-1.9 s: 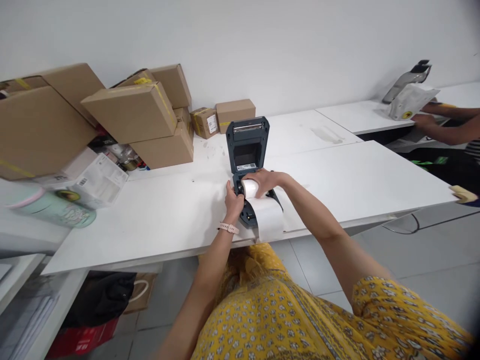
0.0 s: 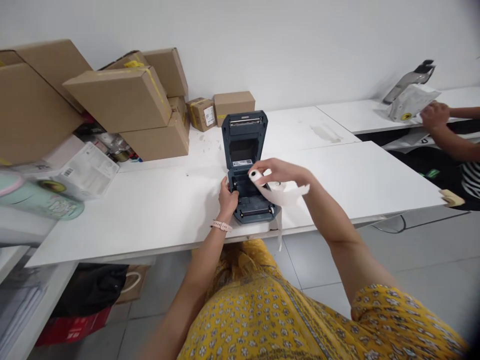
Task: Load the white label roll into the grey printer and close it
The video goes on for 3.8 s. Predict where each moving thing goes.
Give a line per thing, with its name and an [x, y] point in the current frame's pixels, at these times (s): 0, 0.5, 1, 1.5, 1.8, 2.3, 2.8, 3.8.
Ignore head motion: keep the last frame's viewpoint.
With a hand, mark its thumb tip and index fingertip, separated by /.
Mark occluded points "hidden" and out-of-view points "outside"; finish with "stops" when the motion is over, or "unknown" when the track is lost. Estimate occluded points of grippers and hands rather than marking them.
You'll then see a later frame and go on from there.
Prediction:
small white label roll: [257, 177] [250, 197] stops
left hand: [237, 193]/[227, 177] [239, 193]/[233, 182] [242, 194]/[237, 184] stops
right hand: [257, 182]/[251, 174] [246, 194]/[242, 193] [244, 193]/[241, 192] [248, 204]/[242, 198] [249, 208]/[242, 198] [252, 208]/[243, 197] [252, 218]/[243, 201] [248, 229]/[243, 201]

